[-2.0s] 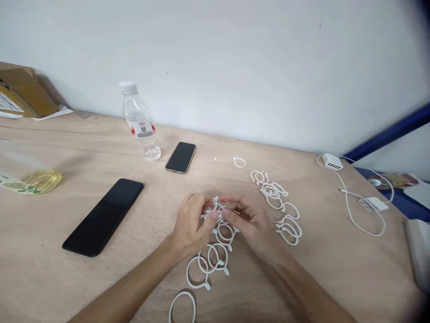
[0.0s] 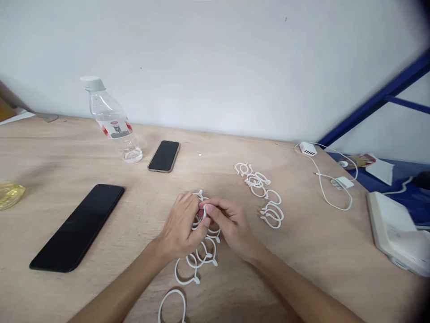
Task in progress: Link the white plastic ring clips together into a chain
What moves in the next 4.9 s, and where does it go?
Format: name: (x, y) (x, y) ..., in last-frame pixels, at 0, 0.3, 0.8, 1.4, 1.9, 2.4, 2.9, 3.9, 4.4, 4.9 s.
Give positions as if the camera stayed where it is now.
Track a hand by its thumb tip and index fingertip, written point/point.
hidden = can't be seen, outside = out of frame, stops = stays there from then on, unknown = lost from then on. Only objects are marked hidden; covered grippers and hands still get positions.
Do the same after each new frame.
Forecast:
white plastic ring clip: (241, 169) (241, 169) (241, 169) (204, 213) (200, 208) (199, 208) hidden hidden hidden hidden
white plastic ring clip: (247, 169) (247, 169) (247, 169) (247, 169) (247, 169) (247, 169) (232, 169) (203, 209) hidden hidden
white plastic ring clip: (273, 197) (273, 197) (273, 197) (273, 197) (273, 197) (273, 197) (273, 197) (273, 197) (273, 190) (212, 197)
left hand: (210, 215)/(206, 216) (207, 211)/(207, 210) (212, 217)/(212, 202) (205, 208)/(207, 212) (203, 203)/(201, 208) (204, 204)/(201, 209) (209, 210)/(209, 203) (206, 211)/(207, 216) (207, 216)/(214, 203) (201, 206)/(207, 195)
right hand: (206, 205)/(196, 207) (209, 196)/(204, 201) (241, 173)/(241, 169) (212, 213)/(211, 202) (209, 207)/(204, 210) (211, 203)/(210, 212) (231, 173)/(230, 177) (203, 198)/(206, 211) (264, 179)/(269, 177) (227, 197)/(224, 192)

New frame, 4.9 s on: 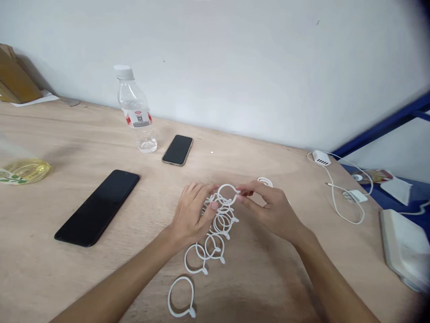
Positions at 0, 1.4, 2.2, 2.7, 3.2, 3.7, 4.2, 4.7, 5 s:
white plastic ring clip: hidden (265, 183) (253, 184) (265, 191) (272, 201) (231, 202) (222, 201) (220, 204) (218, 208)
left hand: (217, 201)/(221, 192) (225, 211)/(224, 196) (224, 207)/(223, 198) (222, 206)/(224, 199) (223, 204)/(223, 201) (224, 207)/(226, 206) (218, 202)/(221, 202) (221, 206)/(223, 204) (223, 209)/(215, 213)
right hand: (241, 196)/(238, 191) (261, 185)/(258, 182) (261, 183)/(257, 179) (263, 185)/(260, 187) (274, 195)/(276, 204) (231, 193)/(225, 189) (228, 199)/(226, 198) (225, 201)/(222, 197) (221, 203)/(217, 204)

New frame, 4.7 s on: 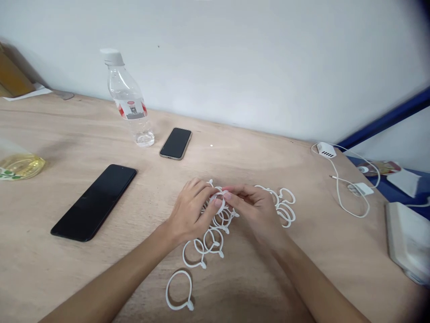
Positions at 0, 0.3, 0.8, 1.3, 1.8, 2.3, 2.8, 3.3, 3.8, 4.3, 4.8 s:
white plastic ring clip: (261, 191) (261, 191) (263, 192) (245, 183) (225, 198) (224, 201) (222, 205) hidden hidden hidden hidden
white plastic ring clip: (271, 196) (271, 196) (271, 196) (271, 196) (271, 196) (271, 196) (271, 196) (262, 198) (252, 199) (221, 213) (222, 208)
left hand: (220, 201)/(222, 198) (221, 203)/(214, 207) (221, 206)/(227, 196) (216, 196)/(220, 191) (207, 187)/(203, 204) (218, 201)/(217, 200) (221, 209)/(215, 212) (225, 209)/(219, 207) (222, 203)/(223, 190) (219, 209)/(208, 222) (229, 214)/(214, 207)
right hand: (224, 195)/(220, 191) (219, 197)/(216, 198) (262, 196)/(262, 196) (246, 192)/(245, 198) (227, 201)/(224, 187) (227, 198)/(218, 195) (224, 197)/(217, 202) (249, 193)/(245, 191) (249, 192)/(241, 192) (229, 202)/(217, 202) (229, 195)/(218, 196)

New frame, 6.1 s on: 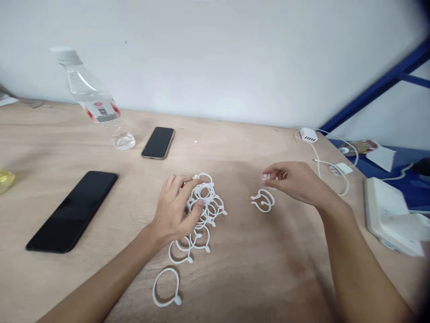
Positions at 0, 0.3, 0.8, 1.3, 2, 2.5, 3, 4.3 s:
white plastic ring clip: (269, 178) (197, 184) (183, 188) (188, 190) hidden hidden hidden hidden
white plastic ring clip: (266, 197) (266, 197) (266, 197) (256, 194) (242, 189) (195, 193) (195, 200) hidden
white plastic ring clip: (261, 204) (261, 204) (261, 204) (261, 204) (261, 204) (261, 204) (261, 204) (223, 202)
left hand: (199, 198)/(204, 182) (200, 197)/(198, 179) (190, 188)/(189, 192) (196, 190)/(187, 197) (204, 198)/(201, 181) (202, 197)/(199, 187) (207, 201)/(199, 193) (210, 206)/(206, 187)
right hand: (260, 180)/(261, 177) (203, 181)/(206, 174) (193, 188)/(194, 185) (218, 188)/(215, 189) (240, 190)/(240, 185) (197, 188)/(195, 187) (203, 194)/(205, 189) (222, 185)/(220, 189)

